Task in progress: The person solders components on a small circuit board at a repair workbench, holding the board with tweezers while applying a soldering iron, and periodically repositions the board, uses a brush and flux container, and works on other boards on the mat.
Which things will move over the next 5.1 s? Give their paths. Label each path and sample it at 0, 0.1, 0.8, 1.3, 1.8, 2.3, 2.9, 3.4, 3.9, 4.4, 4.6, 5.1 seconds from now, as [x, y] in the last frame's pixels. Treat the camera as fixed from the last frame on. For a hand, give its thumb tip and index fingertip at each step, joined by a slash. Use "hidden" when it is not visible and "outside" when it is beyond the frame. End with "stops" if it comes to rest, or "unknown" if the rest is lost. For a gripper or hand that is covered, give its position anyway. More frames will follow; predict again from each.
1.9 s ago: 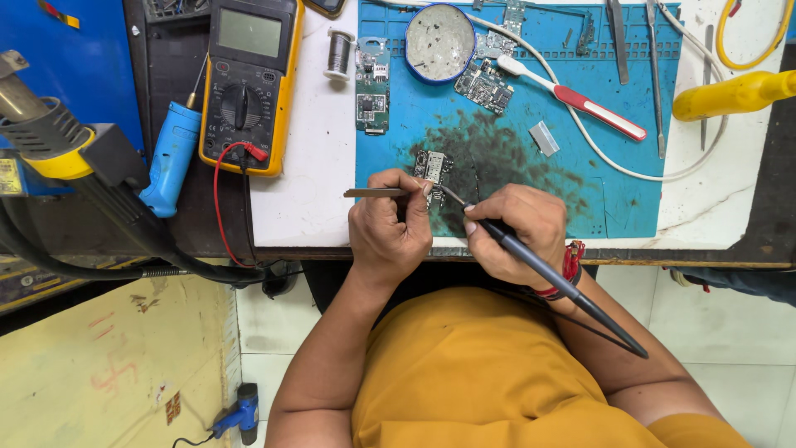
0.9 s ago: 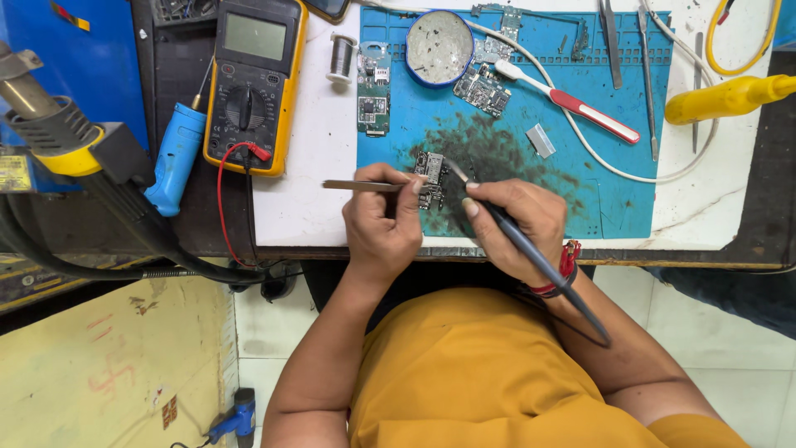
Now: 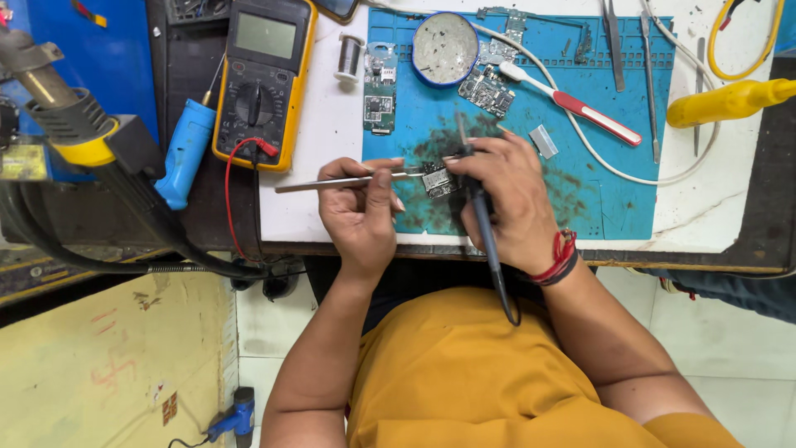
dark blue soldering iron: [480, 212] [489, 204] [528, 240] [520, 244] [515, 242] [516, 244] [520, 246] [519, 248] [515, 241] stops
flat metal tweezers: [350, 182] [364, 186] [388, 193] stops
left hand: [383, 174]/[363, 168] [402, 180]/[383, 172] [427, 184]/[412, 181] stops
right hand: [470, 201]/[455, 160] [468, 195]/[471, 158] [471, 202]/[482, 196] [459, 206]/[473, 198] stops

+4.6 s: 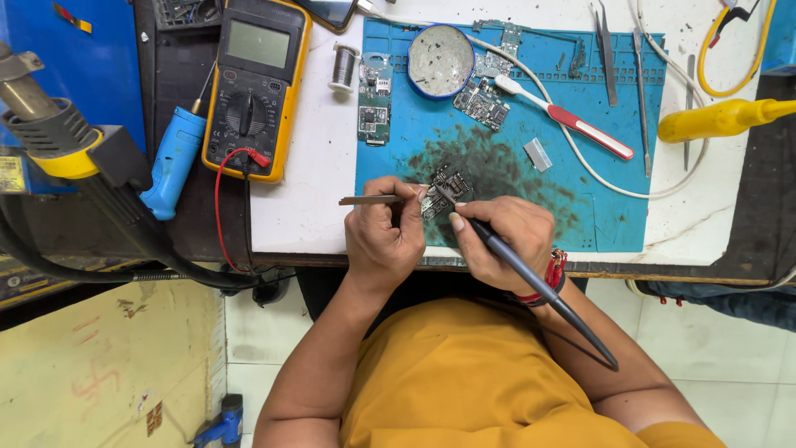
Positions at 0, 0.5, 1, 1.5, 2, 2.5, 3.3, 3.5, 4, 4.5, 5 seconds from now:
dark blue soldering iron: [507, 253] [505, 254] [504, 257] [509, 259] [508, 259] [510, 258] [512, 256] [511, 256] [507, 253] [495, 233] [483, 247]
right hand: [457, 217]/[465, 208] [456, 219]/[464, 210] [457, 219]/[466, 214] [463, 218]/[471, 214] [460, 219]/[470, 216] [461, 216]/[469, 211] [464, 213]/[471, 209] [462, 213]/[471, 209] [463, 211]/[470, 204] [467, 193]/[464, 176] [458, 217]/[456, 196]

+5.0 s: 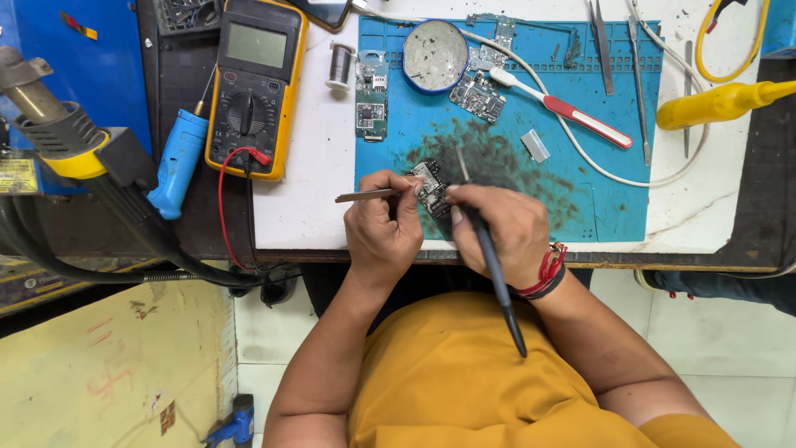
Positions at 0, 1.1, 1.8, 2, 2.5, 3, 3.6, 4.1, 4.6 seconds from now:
dark blue soldering iron: [485, 241] [520, 261] [521, 261] [525, 260] [526, 258] [521, 256] [480, 236] [515, 242] [541, 263]
flat metal tweezers: [378, 193] [392, 199] [393, 200] [394, 200] [394, 200] [395, 199] [390, 190] [386, 195] [394, 204]
left hand: [417, 184]/[400, 182] [430, 192]/[415, 189] [433, 192]/[416, 190] [434, 192]/[417, 191] [435, 192]/[418, 191] [433, 192]/[418, 191] [428, 182]/[413, 181] [428, 188]/[409, 186] [432, 194]/[417, 193]
right hand: [460, 212]/[457, 191] [469, 225]/[477, 219] [470, 225]/[479, 219] [474, 221]/[483, 215] [477, 219]/[486, 215] [476, 218]/[483, 213] [462, 211]/[453, 187] [479, 209]/[494, 193] [482, 226]/[488, 220]

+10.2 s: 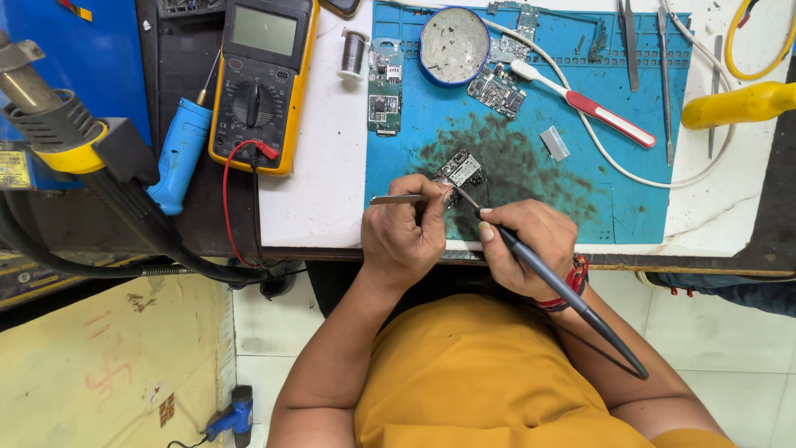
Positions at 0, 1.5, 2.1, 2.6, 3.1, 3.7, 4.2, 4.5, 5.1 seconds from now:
dark blue soldering iron: [530, 258] [535, 261] [532, 259] [529, 251] [487, 226] [501, 243] [524, 251] [531, 265] [520, 262]
flat metal tweezers: [409, 198] [407, 200] [407, 198] [389, 189] [391, 182] [389, 188] [381, 190] [390, 192] [391, 191]
small black circuit board with silver shield: [458, 175] [457, 175] [456, 176] [453, 174] [436, 177] [438, 179] stops
left hand: [446, 189]/[432, 191] [444, 189]/[431, 191] [444, 188]/[430, 189] [432, 182]/[416, 179] [434, 178]/[417, 174] [431, 180]/[414, 177] stops
right hand: [486, 221]/[490, 212] [489, 222]/[497, 218] [491, 221]/[498, 216] [487, 212]/[494, 203] [461, 202]/[455, 169] [470, 207]/[465, 189] [480, 208]/[494, 194] [476, 227]/[485, 217] [468, 228]/[478, 218]

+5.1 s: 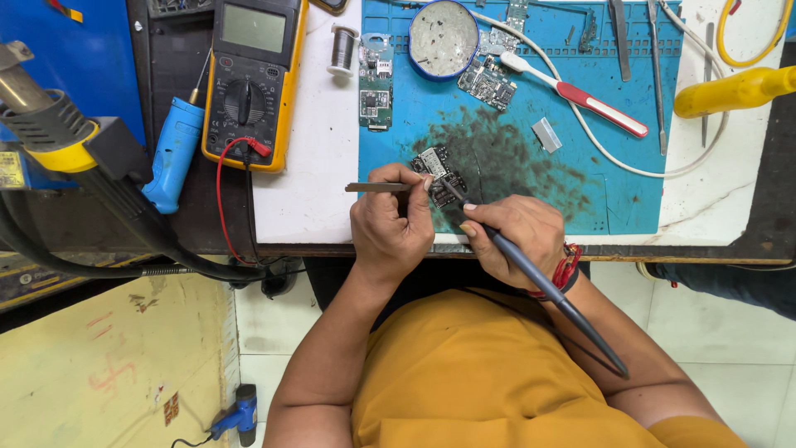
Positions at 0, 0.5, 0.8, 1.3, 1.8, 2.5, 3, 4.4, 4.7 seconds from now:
dark blue soldering iron: [516, 255] [515, 254] [515, 253] [515, 253] [478, 213] [528, 252] [523, 254] stops
right hand: [464, 223]/[474, 213] [463, 222]/[473, 212] [464, 219]/[474, 209] [468, 218]/[475, 209] [456, 200]/[455, 167] [483, 217]/[490, 210] [477, 219]/[483, 212] stops

